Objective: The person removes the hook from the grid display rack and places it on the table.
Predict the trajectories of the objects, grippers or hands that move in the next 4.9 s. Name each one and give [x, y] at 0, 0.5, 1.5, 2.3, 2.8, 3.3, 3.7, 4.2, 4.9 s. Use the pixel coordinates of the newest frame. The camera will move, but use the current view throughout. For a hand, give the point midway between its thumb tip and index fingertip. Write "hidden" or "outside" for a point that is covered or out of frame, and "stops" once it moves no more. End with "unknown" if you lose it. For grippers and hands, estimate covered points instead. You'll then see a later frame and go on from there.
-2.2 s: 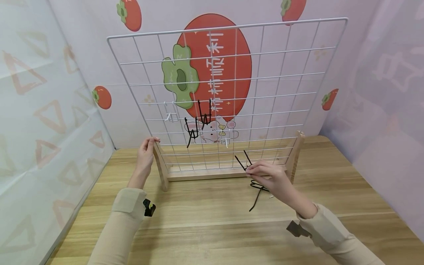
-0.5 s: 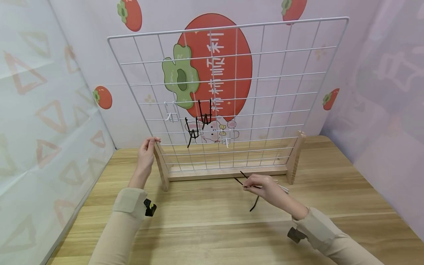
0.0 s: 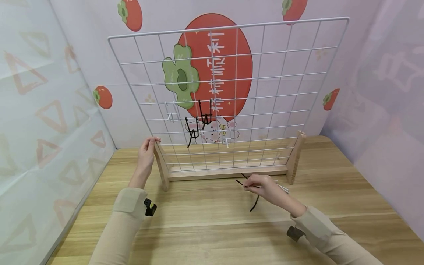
black metal hook: [246, 183] [246, 185] [246, 187] [246, 189] [246, 191] [245, 193] [245, 194] stops
right hand: [246, 191] [245, 191] [245, 193] [241, 199] [241, 204] [241, 207] [242, 209] [242, 210] [239, 201]

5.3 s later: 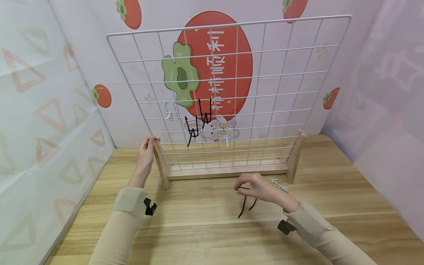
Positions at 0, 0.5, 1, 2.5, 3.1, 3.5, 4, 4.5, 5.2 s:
right hand: [235, 192] [233, 176] [233, 161] [225, 147] [225, 148] [225, 147] [225, 143] [225, 141] [225, 138]

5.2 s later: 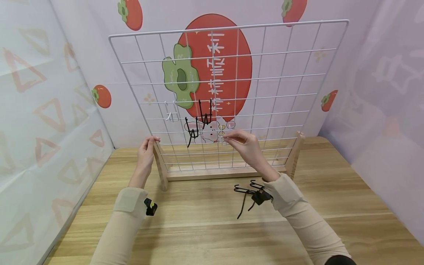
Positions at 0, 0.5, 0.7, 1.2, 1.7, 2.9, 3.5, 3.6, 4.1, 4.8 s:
white metal hook: [226, 132] [225, 134] [225, 137] [223, 145] [222, 154] [225, 176] [225, 183] [226, 184] [227, 189] [228, 192]
right hand: [225, 139] [225, 142] [224, 144] [224, 151] [224, 160] [224, 181] [225, 189] [225, 191] [226, 195] [228, 199]

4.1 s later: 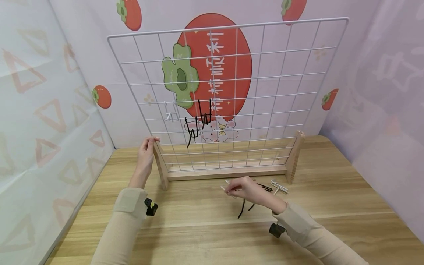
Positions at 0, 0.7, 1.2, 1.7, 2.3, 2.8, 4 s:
white metal hook: [227, 188] [228, 191] [229, 193] [229, 195] [230, 196] [230, 198] [232, 202]
right hand: [227, 195] [229, 199] [229, 200] [229, 202] [230, 205] [230, 208] [228, 197]

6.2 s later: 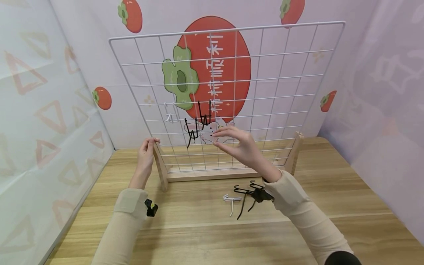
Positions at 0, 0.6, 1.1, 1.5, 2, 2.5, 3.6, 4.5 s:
right hand: [214, 142] [208, 133] [203, 131] [200, 129] [200, 129] [200, 127] [201, 122] [201, 128]

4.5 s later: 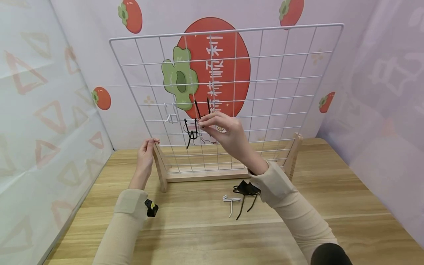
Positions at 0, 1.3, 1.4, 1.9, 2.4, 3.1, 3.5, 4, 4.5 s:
black metal hook: [204, 115] [211, 140] [211, 142] [213, 150] [214, 157] [214, 168] [213, 173] [213, 178] [215, 180]
right hand: [201, 128] [211, 155] [211, 155] [212, 162] [214, 167] [212, 173] [211, 177] [210, 182] [212, 183]

